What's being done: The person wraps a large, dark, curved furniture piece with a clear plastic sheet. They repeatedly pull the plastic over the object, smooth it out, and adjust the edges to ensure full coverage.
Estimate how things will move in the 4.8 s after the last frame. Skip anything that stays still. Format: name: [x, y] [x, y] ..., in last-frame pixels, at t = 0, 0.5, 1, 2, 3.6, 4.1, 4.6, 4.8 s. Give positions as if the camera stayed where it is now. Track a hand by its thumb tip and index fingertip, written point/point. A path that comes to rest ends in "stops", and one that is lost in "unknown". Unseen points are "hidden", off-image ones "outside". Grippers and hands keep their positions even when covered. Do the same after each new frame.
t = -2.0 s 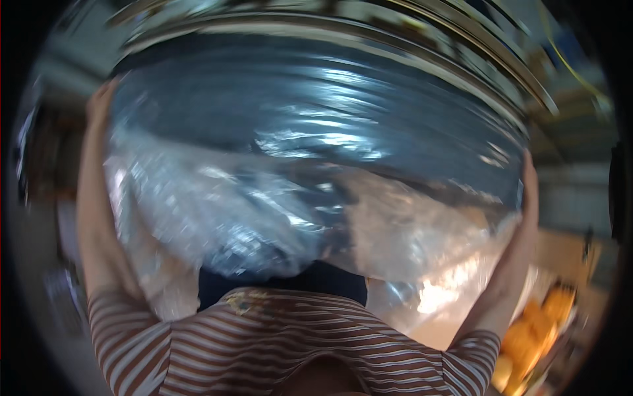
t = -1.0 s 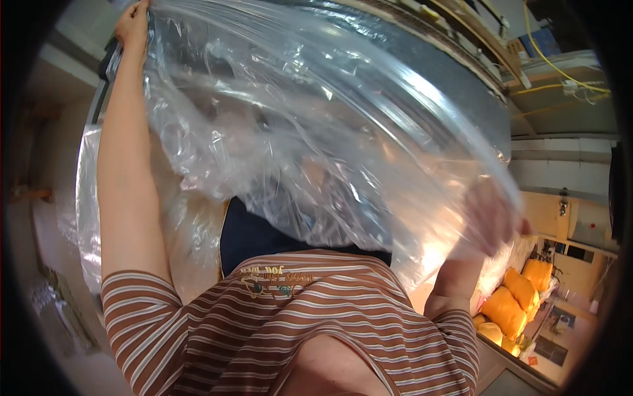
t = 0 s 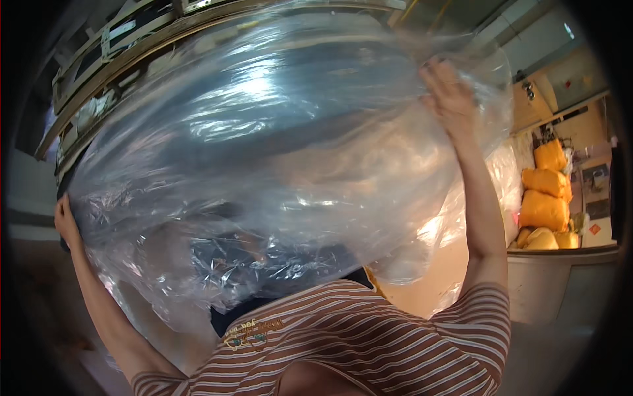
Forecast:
large clear plastic sheet: [282, 173] [256, 177] [256, 186] [237, 170] [270, 170] [308, 187] [336, 162] [320, 161]
left hand: [64, 199]/[64, 199] [61, 222]/[60, 223] [49, 255]/[49, 252] [52, 206]/[54, 205] [103, 116]/[102, 103] [206, 110]/[206, 111] [66, 228]/[71, 231] [69, 252]/[74, 254]
right hand: [443, 93]/[448, 73] [376, 66]/[385, 61] [377, 70]/[382, 69] [371, 32]/[373, 33] [364, 65]/[372, 77] [445, 201]/[449, 199] [496, 46]/[501, 43] [404, 58]/[403, 58]

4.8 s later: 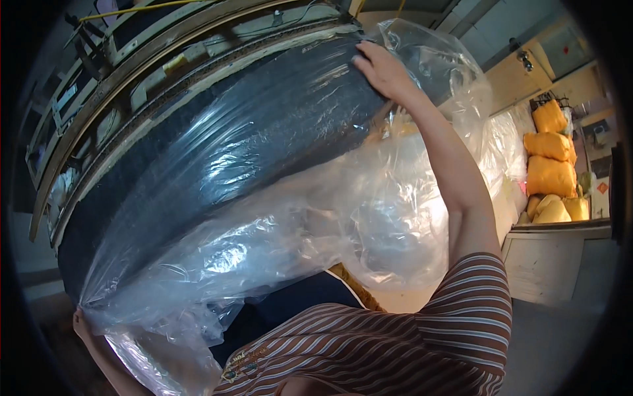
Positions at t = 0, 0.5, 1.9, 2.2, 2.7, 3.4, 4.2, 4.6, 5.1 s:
large clear plastic sheet: [282, 193] [196, 253] [210, 237] [229, 242] [227, 243] [226, 227] [232, 229] [210, 227] [212, 214]
left hand: [78, 305]/[84, 306] [65, 247]/[65, 247] [61, 245]/[62, 244] [71, 269]/[71, 267] [70, 269]/[70, 270] [70, 272]/[70, 273] [62, 326]/[60, 322] [62, 326]/[59, 319] [55, 231]/[57, 229]
right hand: [361, 53]/[363, 51] [387, 37]/[395, 33] [432, 113]/[424, 113] [392, 197]/[396, 200] [303, 104]/[317, 95] [311, 73]/[329, 63] [289, 64]/[295, 60] [297, 6]/[294, 5] [307, 25]/[313, 25]

